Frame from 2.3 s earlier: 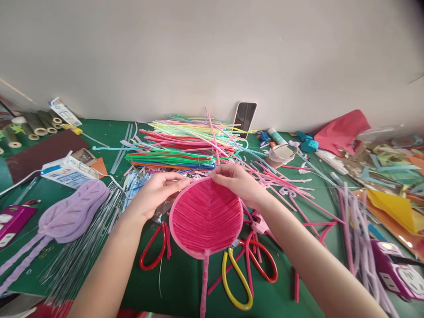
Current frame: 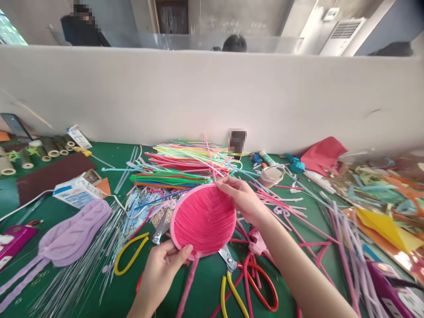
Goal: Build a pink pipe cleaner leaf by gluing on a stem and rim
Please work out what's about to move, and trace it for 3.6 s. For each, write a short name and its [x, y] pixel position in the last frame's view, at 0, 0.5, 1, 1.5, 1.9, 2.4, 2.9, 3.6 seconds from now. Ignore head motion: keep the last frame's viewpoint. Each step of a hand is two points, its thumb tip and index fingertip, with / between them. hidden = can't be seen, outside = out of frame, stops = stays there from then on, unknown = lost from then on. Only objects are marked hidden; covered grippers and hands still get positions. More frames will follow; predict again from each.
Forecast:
pink pipe cleaner leaf with stem: [203, 221] [207, 205] [213, 210] [216, 207] stops
left hand: [196, 245]/[197, 250] [178, 226]/[185, 215] [187, 217]/[193, 220] [200, 228]/[201, 224] [201, 228]/[203, 225] [200, 224]/[196, 231] [203, 230]/[200, 228] [203, 231]/[204, 235]
right hand: [216, 182]/[218, 187] [244, 174]/[239, 174] [227, 177]/[228, 183] [231, 176]/[232, 180] [231, 175]/[234, 180] [230, 175]/[233, 180] [235, 173]/[237, 178] [233, 174]/[236, 181]

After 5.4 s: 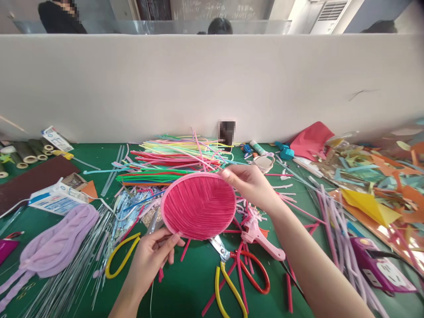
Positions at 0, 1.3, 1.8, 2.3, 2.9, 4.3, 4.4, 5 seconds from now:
pink pipe cleaner leaf with stem: [199, 207] [158, 203] [175, 198] [177, 198] [189, 207] [211, 185] stops
pink hot glue gun: [256, 232] [256, 232] [256, 232] [256, 232] [258, 232] [245, 240] stops
left hand: [181, 233]/[182, 239] [166, 216]/[164, 212] [190, 224]/[182, 209] [193, 234]/[183, 216] [184, 243]/[180, 257] [211, 224]/[214, 228] stops

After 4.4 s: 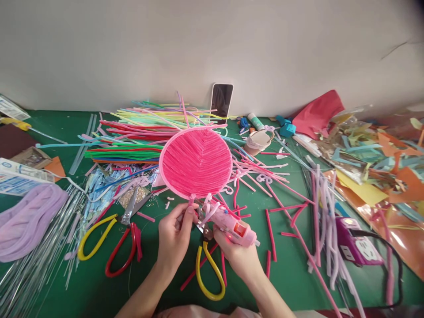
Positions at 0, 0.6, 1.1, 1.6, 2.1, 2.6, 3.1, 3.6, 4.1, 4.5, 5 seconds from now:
pink hot glue gun: [229, 224] [231, 223] [236, 223] [235, 220] [241, 220] [239, 219] [241, 221] [241, 221] [238, 221] [238, 222] [244, 220]
right hand: [217, 231]/[217, 234] [220, 230]/[222, 234] [226, 232]/[232, 239] [222, 226]/[232, 237] [228, 225]/[239, 236] [226, 228]/[238, 236] [229, 226]/[242, 238] [227, 228]/[238, 238] [225, 228]/[236, 237] [227, 230]/[237, 239] [234, 230]/[244, 238]

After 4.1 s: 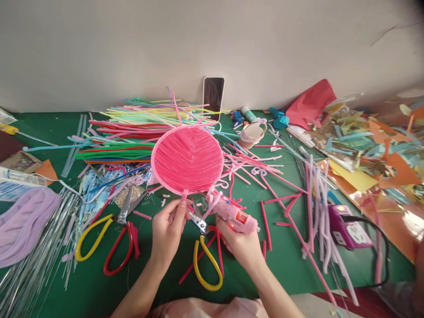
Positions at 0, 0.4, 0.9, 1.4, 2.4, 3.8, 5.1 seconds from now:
pink pipe cleaner leaf with stem: [187, 160] [189, 160] [187, 160] [187, 161] [187, 161] [189, 161] [181, 210]
pink hot glue gun: [233, 214] [233, 215] [238, 213] [245, 211] [250, 212] [254, 206] [234, 187]
left hand: [186, 201]/[190, 204] [185, 201]/[190, 204] [186, 201]/[190, 205] [186, 201]/[190, 206] [186, 201]/[189, 204] [186, 201]/[191, 205] [157, 242]/[154, 253]
right hand: [220, 222]/[231, 229] [222, 223]/[233, 231] [230, 223]/[239, 230] [235, 220]/[247, 229] [231, 217]/[238, 223] [242, 213]/[252, 216] [226, 196]/[234, 200]

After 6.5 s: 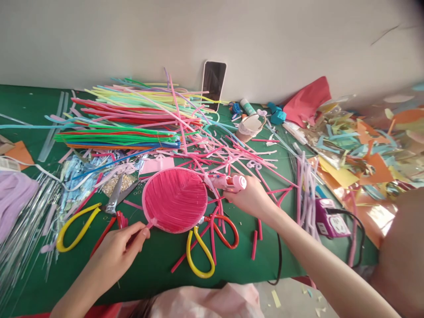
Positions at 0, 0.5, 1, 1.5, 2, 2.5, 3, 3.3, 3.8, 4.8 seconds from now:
pink hot glue gun: [225, 183] [227, 188] [227, 184] [227, 183] [229, 188] [229, 193] [231, 191] [230, 191] [230, 193] [231, 202]
right hand: [229, 192]/[236, 193] [231, 196]/[239, 197] [227, 192]/[238, 195] [231, 191]/[237, 191] [234, 195]/[240, 195] [236, 201]/[242, 201] [235, 199]/[244, 200] [232, 197]/[242, 199] [234, 199]/[243, 200] [240, 211]/[245, 210]

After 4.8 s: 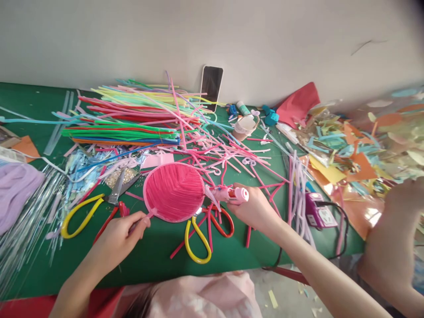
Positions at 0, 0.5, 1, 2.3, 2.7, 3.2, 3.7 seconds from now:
pink hot glue gun: [227, 194] [227, 198] [231, 197] [229, 209] [227, 212] [225, 215] [221, 219]
right hand: [235, 203]/[240, 201] [230, 205]/[237, 205] [226, 207]/[236, 208] [229, 218]/[233, 218] [226, 220]/[235, 222] [225, 225]/[234, 226] [220, 229]/[230, 229]

